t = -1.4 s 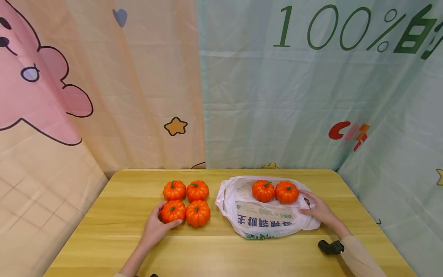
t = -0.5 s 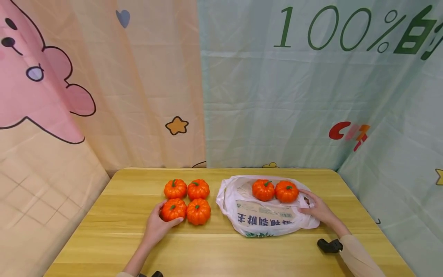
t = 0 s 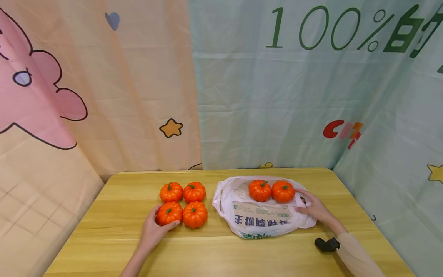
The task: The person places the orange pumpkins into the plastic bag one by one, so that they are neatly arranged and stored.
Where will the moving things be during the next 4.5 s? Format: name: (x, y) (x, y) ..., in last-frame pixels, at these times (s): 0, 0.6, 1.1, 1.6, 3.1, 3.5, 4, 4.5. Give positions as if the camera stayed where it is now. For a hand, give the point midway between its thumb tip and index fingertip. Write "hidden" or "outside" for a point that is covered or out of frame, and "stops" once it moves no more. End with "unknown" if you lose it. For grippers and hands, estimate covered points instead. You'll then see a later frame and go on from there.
small orange pumpkin: (170, 214) (161, 211) (173, 205) (197, 201) (238, 190) (238, 189) (239, 191) (241, 194)
left hand: (167, 214) (157, 211) (170, 204) (194, 200) (238, 189) (238, 188) (239, 191) (239, 194)

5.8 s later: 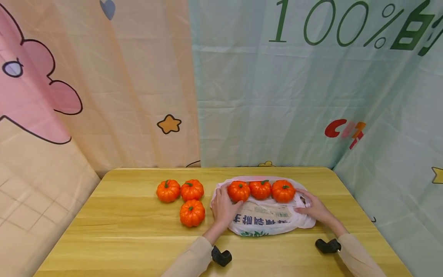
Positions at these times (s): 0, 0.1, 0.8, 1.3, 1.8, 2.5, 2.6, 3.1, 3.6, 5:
small orange pumpkin: (192, 213) (192, 213) (192, 213) (192, 213) (192, 213) (192, 212) (192, 212) (194, 213) (200, 214) (267, 207)
left hand: (235, 193) (235, 194) (233, 197) (220, 198) (198, 203) (190, 211) (191, 212) (193, 214) (199, 214) (268, 207)

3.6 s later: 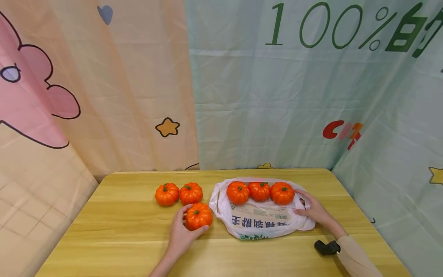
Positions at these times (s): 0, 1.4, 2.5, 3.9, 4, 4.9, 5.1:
small orange pumpkin: (199, 217) (266, 208) (284, 212) (288, 215) stops
left hand: (198, 217) (267, 208) (286, 214) (287, 216) (287, 216) (264, 206) (254, 202)

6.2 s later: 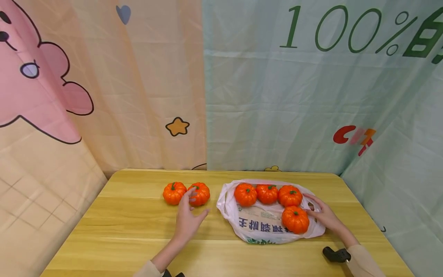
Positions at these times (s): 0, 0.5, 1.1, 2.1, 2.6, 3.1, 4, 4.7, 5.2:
small orange pumpkin: (174, 193) (174, 193) (174, 193) (175, 193) (175, 194) (174, 194) (174, 187) (221, 192) (250, 202)
left hand: (201, 200) (173, 191) (162, 181) (171, 191) (171, 192) (171, 192) (171, 186) (219, 191) (249, 200)

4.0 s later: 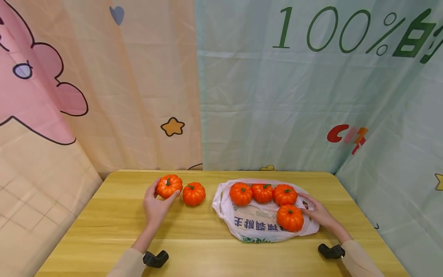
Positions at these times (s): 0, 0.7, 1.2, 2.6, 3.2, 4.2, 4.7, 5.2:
small orange pumpkin: (170, 187) (216, 192) (245, 201) (264, 213) stops
left hand: (166, 187) (215, 190) (244, 199) (264, 212) (263, 212) (243, 208) (217, 206) (192, 204)

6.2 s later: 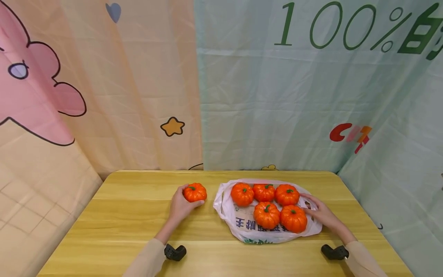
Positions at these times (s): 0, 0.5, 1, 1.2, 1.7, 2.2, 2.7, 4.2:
small orange pumpkin: (195, 194) (195, 194) (195, 194) (195, 194) (194, 193) (201, 194) (218, 196) (242, 216)
left hand: (193, 194) (193, 195) (193, 195) (193, 194) (193, 194) (200, 194) (217, 195) (242, 217)

